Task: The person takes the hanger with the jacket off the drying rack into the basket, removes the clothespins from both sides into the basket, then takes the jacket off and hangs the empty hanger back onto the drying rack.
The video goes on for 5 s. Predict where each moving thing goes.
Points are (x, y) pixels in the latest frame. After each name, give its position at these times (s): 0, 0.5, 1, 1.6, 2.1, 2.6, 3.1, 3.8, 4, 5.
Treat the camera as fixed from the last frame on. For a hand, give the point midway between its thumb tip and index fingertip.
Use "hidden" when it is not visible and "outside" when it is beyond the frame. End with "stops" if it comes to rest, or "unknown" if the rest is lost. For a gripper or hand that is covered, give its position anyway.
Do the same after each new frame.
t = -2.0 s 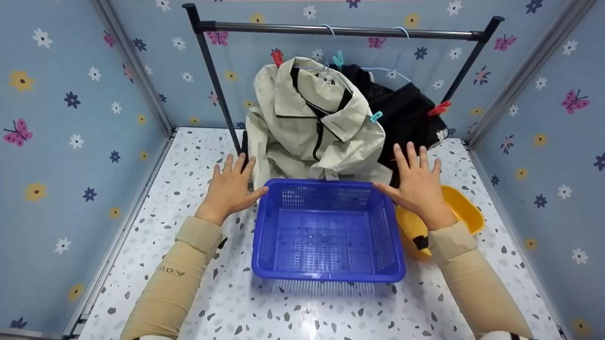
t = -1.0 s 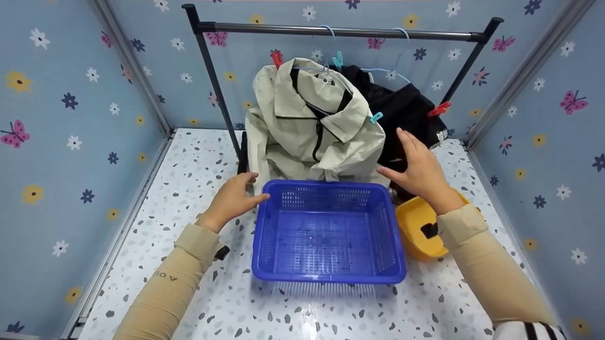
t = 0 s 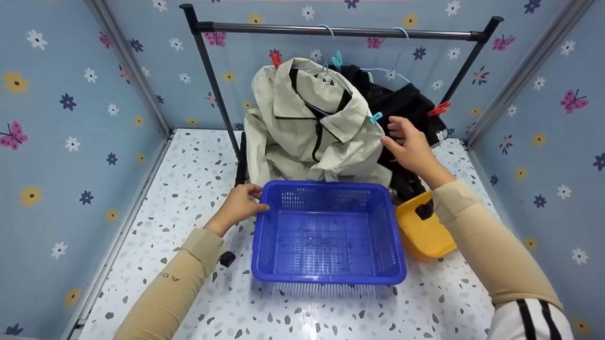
beige jacket: (316, 127) (316, 127) (315, 128) (315, 128) (314, 128) (316, 126) (319, 124) (321, 124) (322, 125) (322, 144)
light blue wire hanger: (325, 70) (325, 70) (325, 69) (324, 69) (320, 68) (323, 62) (329, 58) (335, 55) (336, 58) (332, 82)
teal clothespin: (375, 118) (375, 118) (377, 116) (380, 112) (379, 106) (385, 100) (392, 96) (400, 93) (401, 95) (404, 114)
red clothespin: (275, 59) (275, 59) (275, 59) (274, 60) (269, 61) (270, 57) (273, 54) (276, 51) (276, 53) (269, 82)
left hand: (260, 194) (259, 196) (260, 195) (260, 196) (259, 194) (259, 195) (260, 195) (260, 194) (259, 193) (242, 121)
right hand: (379, 124) (372, 121) (367, 122) (368, 121) (369, 115) (375, 109) (380, 105) (389, 103) (390, 105) (393, 124)

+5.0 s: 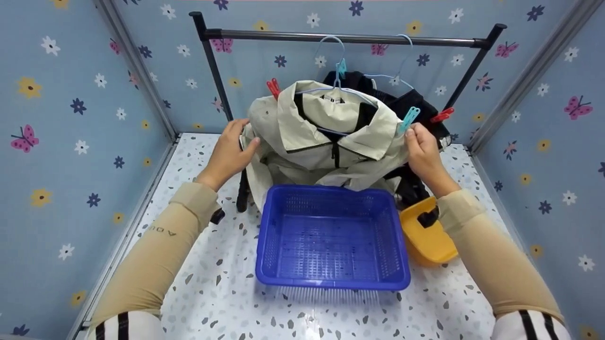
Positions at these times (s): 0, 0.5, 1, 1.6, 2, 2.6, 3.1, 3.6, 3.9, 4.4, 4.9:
beige jacket: (326, 148) (327, 157) (327, 164) (330, 161) (330, 168) (322, 174) (316, 179) stops
light blue wire hanger: (337, 88) (336, 100) (333, 109) (344, 101) (344, 118) (340, 144) (337, 167) (335, 182) (336, 189) stops
teal clothespin: (408, 119) (408, 129) (405, 134) (413, 133) (412, 146) (408, 165) (404, 184) (402, 198) (401, 204) stops
red clothespin: (274, 88) (271, 104) (269, 117) (275, 108) (274, 128) (274, 157) (273, 180) (274, 190) (273, 195) stops
left hand: (248, 125) (255, 120) (257, 131) (257, 123) (257, 143) (261, 173) (262, 189) (262, 196) (262, 199) stops
right hand: (397, 129) (399, 140) (398, 144) (403, 143) (405, 155) (402, 174) (397, 189) (394, 194) (389, 197) (386, 202) (391, 202)

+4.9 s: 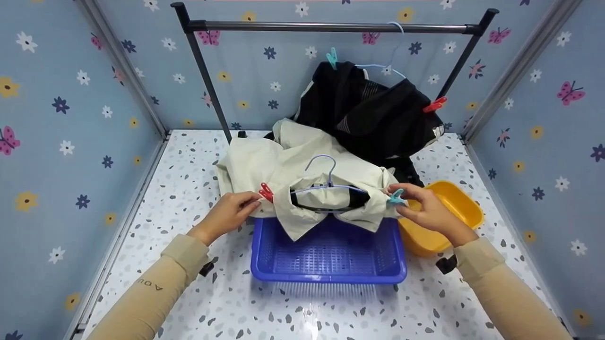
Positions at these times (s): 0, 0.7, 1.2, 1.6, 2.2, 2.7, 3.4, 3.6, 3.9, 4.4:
teal clothespin: (395, 197) (395, 199) (395, 198) (395, 197) (402, 192) (415, 183) (430, 178) (429, 182) (428, 190) (424, 203)
right hand: (385, 194) (392, 192) (391, 194) (391, 192) (402, 184) (411, 176) (419, 173) (418, 178) (416, 186) (414, 198)

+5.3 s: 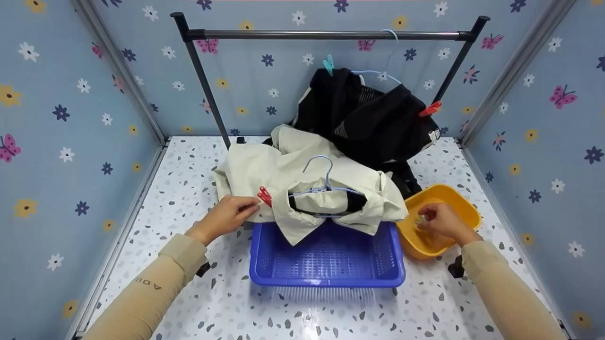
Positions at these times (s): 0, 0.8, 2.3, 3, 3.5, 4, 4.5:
right hand: (409, 216) (409, 217) (396, 186) (376, 177) (360, 176) (340, 178) (320, 181)

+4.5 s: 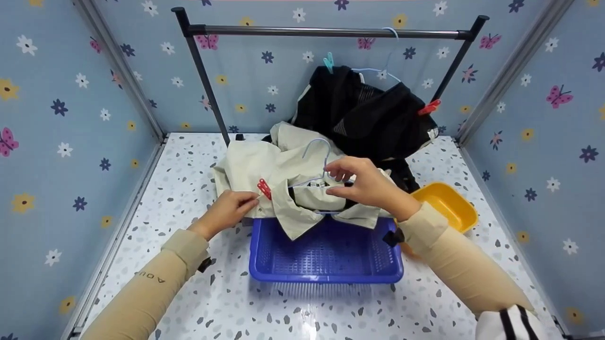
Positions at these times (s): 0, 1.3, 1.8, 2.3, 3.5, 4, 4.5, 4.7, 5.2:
red clothespin: (265, 189) (265, 189) (265, 189) (265, 189) (264, 186) (263, 182) (262, 176) (267, 178) (284, 181)
right hand: (320, 178) (276, 179) (260, 180) (254, 178) (255, 182) (254, 176) (254, 176) (258, 178) (276, 182)

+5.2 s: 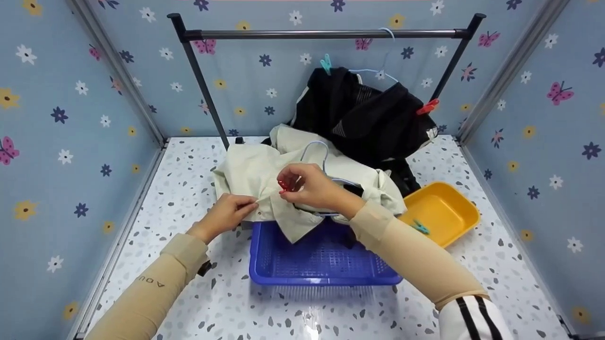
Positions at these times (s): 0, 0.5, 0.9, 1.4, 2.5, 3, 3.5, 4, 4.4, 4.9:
red clothespin: (283, 184) (302, 184) (319, 179) (341, 176) (389, 175) (408, 177) (421, 184) (431, 190) (435, 199) (432, 208)
right hand: (275, 185) (293, 184) (311, 180) (333, 176) (381, 172) (398, 175) (410, 180) (417, 187) (421, 196) (418, 206)

